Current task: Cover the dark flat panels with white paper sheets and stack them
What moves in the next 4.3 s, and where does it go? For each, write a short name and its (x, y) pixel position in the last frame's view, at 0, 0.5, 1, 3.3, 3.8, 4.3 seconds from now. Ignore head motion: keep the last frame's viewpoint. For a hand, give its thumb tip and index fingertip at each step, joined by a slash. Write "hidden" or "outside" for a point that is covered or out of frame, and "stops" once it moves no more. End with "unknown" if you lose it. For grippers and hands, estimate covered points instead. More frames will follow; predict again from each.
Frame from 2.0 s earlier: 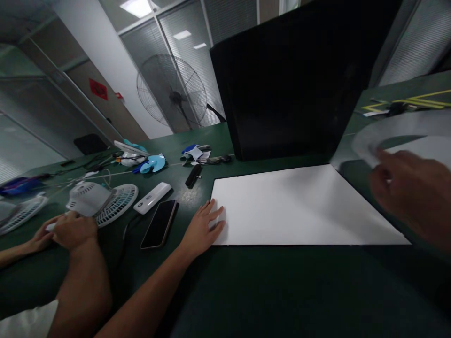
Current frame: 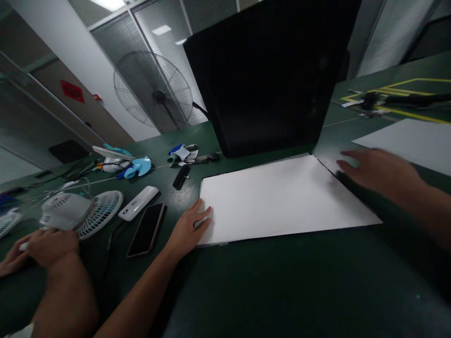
white paper sheet: (419, 142) hidden hidden (273, 197) stops

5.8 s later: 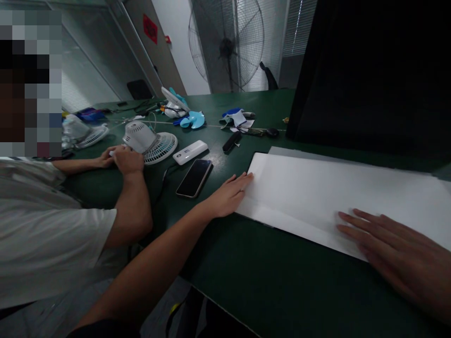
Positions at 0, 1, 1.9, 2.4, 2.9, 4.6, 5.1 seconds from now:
dark flat panel: hidden hidden (367, 253) outside hidden hidden hidden
white paper sheet: (352, 194) (363, 200) (416, 210) outside hidden hidden hidden
dark flat panel: hidden hidden hidden hidden hidden (428, 262) (338, 238)
left hand: (247, 192)/(256, 178) (254, 202)/(263, 185) (279, 225)/(291, 219) (366, 285)/(382, 284) outside (247, 234)/(291, 248) (270, 230)/(297, 221)
right hand: (370, 264)/(345, 234) (374, 263)/(354, 242) outside/(424, 284) unknown

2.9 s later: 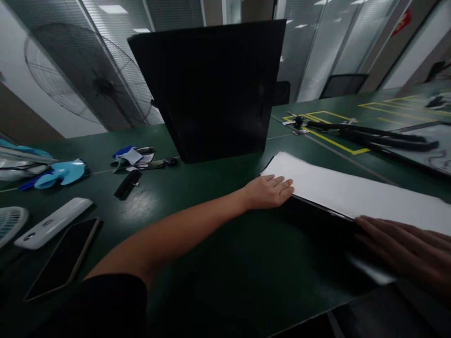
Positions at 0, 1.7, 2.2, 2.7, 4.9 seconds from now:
dark flat panel: hidden (222, 225) (180, 241) stops
white paper sheet: hidden (344, 165) (287, 181) (222, 200) (226, 195)
left hand: (289, 193)/(290, 190) (140, 284)/(177, 267) (170, 260)/(186, 237) (171, 251)/(163, 209) (163, 254)/(168, 221)

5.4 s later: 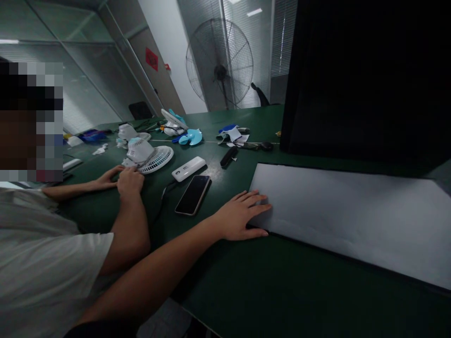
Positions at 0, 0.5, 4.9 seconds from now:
white paper sheet: hidden (383, 204) (366, 213)

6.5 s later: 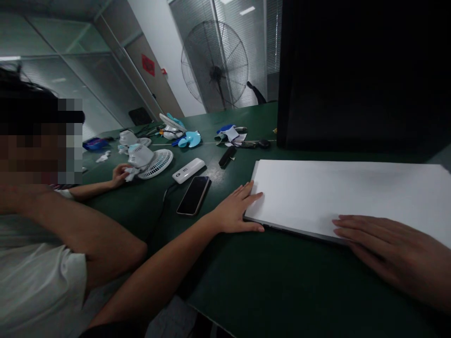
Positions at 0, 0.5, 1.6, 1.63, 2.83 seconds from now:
dark flat panel: (317, 238) (317, 238) (322, 230) (324, 231) hidden
white paper sheet: (352, 195) (365, 200) (386, 197) (386, 197) hidden
left hand: (263, 234)/(262, 194) (265, 234)/(262, 198) (281, 235)/(283, 202) (282, 236)/(284, 202) outside
right hand: (360, 250)/(335, 232) (350, 257)/(336, 216) (409, 274)/(375, 253) (411, 273)/(379, 253) unknown

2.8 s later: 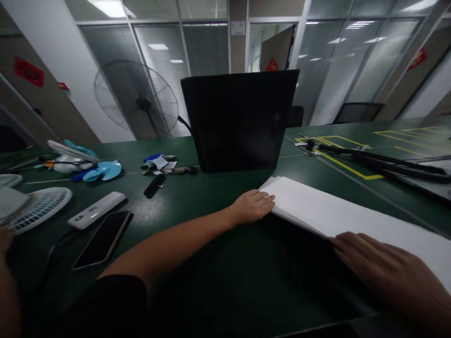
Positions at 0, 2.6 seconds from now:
left hand: (270, 208)/(272, 206) (202, 228)/(204, 210)

